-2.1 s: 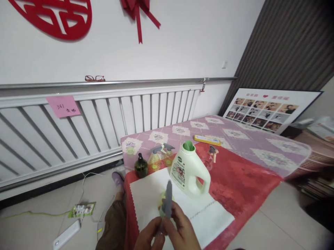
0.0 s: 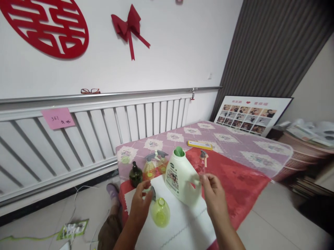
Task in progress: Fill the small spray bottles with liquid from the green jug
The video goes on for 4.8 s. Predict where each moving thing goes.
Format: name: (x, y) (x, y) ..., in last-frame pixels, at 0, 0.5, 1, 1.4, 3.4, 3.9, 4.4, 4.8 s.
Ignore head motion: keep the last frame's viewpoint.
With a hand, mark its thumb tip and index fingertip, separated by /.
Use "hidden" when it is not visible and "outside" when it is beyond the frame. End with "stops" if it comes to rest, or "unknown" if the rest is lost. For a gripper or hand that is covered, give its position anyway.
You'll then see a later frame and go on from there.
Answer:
pale green detergent jug: (181, 177) (181, 178) (191, 184) (202, 204) hidden (182, 196) stops
yellow-green ribbed spray bottle: (161, 212) (162, 212) (160, 209) (159, 207) (151, 205) stops
left hand: (150, 191)/(149, 183) (164, 226)/(156, 198) (163, 222)/(153, 198) (163, 220)/(152, 197) (155, 214)/(143, 197) stops
right hand: (201, 175)/(201, 178) (189, 182)/(191, 179) (203, 181)/(205, 180) (210, 195)/(209, 189) unknown

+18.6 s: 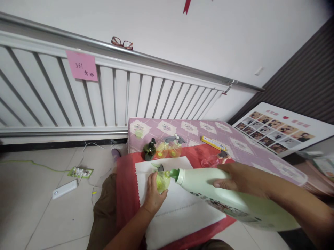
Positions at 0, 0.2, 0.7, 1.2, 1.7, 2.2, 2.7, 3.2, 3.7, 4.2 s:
right hand: (212, 181)/(217, 180) (212, 180)/(216, 180) (212, 180)/(217, 181) (212, 181)/(217, 181) (212, 180)/(218, 181) (212, 181)/(218, 181) (212, 180)/(218, 181) (212, 181)/(218, 181) (213, 181)/(218, 181) (221, 175)/(225, 171)

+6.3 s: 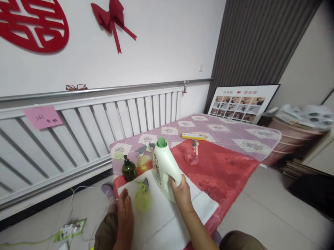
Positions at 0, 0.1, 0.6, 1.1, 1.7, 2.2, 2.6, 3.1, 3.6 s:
pale green detergent jug: (166, 171) (167, 170) (166, 171) (165, 171) (162, 173) (153, 172) stops
yellow-green ribbed spray bottle: (143, 198) (143, 198) (143, 198) (143, 198) (143, 198) (143, 198) (141, 195) (145, 194) (147, 211)
gray trigger spray head: (145, 182) (145, 182) (145, 182) (134, 180) (135, 177) (155, 190) (182, 181) (191, 184) (177, 175)
left hand: (128, 197)/(125, 188) (128, 193)/(128, 186) (133, 193)/(136, 197) (128, 189)/(130, 189) (128, 196)/(130, 194) (143, 210)/(147, 212) (141, 202)/(133, 185) (147, 205)/(139, 185) (150, 222)/(142, 197)
right hand: (172, 177)/(174, 178) (172, 177)/(174, 178) (172, 176)/(174, 177) (172, 175)/(175, 175) (170, 182)/(176, 173) (142, 203)/(145, 192) (166, 192)/(171, 183) (173, 195)/(178, 187) (159, 190)/(163, 180)

